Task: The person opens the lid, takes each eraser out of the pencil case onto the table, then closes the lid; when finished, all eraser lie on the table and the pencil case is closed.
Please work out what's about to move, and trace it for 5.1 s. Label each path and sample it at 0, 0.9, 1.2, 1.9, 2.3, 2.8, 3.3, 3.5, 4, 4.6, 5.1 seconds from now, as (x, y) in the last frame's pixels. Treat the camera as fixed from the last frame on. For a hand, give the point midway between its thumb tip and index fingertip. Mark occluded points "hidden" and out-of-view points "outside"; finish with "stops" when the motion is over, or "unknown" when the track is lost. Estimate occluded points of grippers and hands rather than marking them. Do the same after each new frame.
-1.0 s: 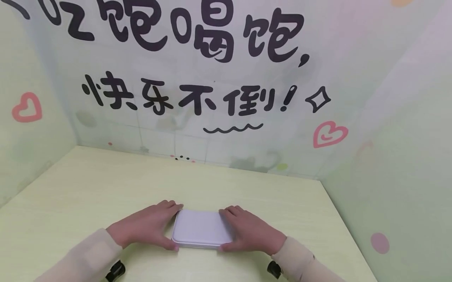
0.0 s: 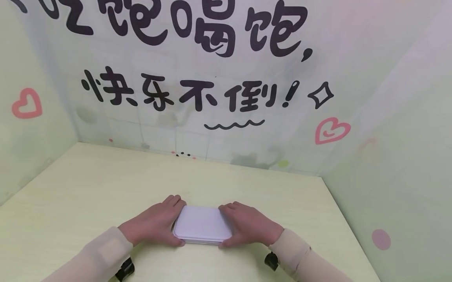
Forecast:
right hand: (221, 229) (221, 228) (220, 228) (216, 228) (216, 228) (216, 227) (217, 227) (216, 226) (219, 221) (226, 217) (226, 211)

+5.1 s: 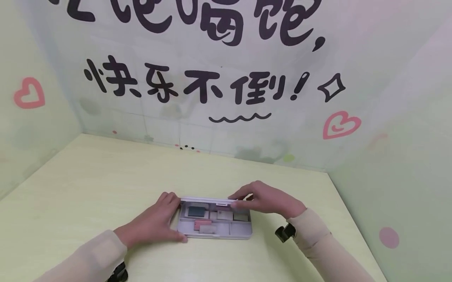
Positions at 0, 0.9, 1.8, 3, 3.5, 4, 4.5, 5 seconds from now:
lavender pencil case with hinged lid: (215, 218) (217, 207) stops
right hand: (231, 207) (247, 179) (246, 191) (247, 193) (246, 191) (231, 200) (226, 218) (224, 217)

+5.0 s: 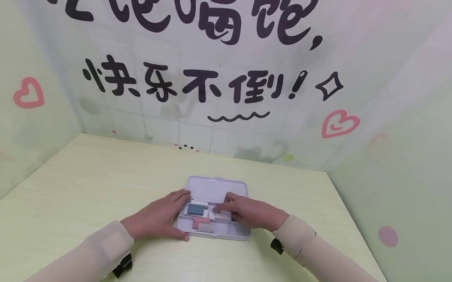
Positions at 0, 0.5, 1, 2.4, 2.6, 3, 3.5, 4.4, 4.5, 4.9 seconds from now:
small white eraser with red mark: (223, 215) (224, 216) (227, 210) (259, 193) (267, 191) (274, 189) stops
right hand: (223, 216) (223, 217) (229, 212) (262, 197) (270, 195) (277, 193) (277, 192) (277, 189) (274, 187) (240, 202)

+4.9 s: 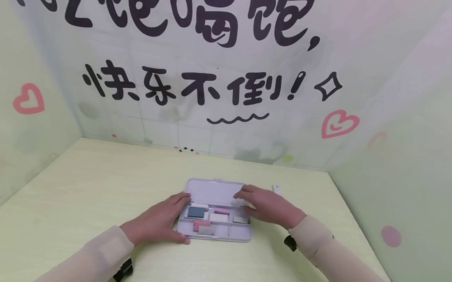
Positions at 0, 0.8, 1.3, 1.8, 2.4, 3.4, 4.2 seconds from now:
pink eraser: (221, 211) (220, 211) (220, 211) (223, 207) (225, 199) (273, 198) (299, 194)
right hand: (241, 205) (221, 217) (221, 216) (223, 208) (227, 202) (275, 201) (303, 198)

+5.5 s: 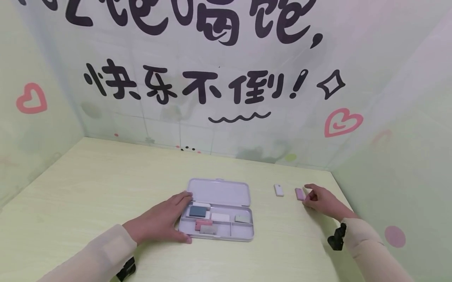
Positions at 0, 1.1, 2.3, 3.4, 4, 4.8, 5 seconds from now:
long white eraser: (220, 217) (220, 217) (221, 216) (223, 211) (227, 198) (246, 200) (262, 200)
right hand: (306, 195) (227, 216) (220, 217) (225, 212) (229, 201) (249, 204) (265, 203)

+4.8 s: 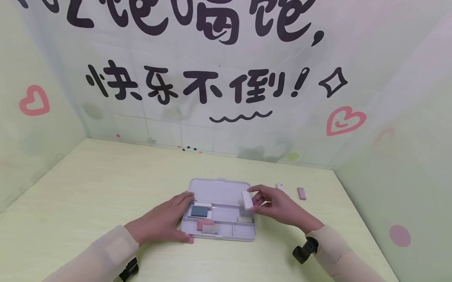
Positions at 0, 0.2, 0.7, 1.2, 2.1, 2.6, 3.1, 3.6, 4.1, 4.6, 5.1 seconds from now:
long white eraser: (247, 200) (263, 199) (301, 197) (322, 199) stops
right hand: (250, 203) (267, 203) (304, 199) (327, 201) (327, 200) (323, 194) (268, 197) (217, 228) (206, 233) (208, 231) (209, 224)

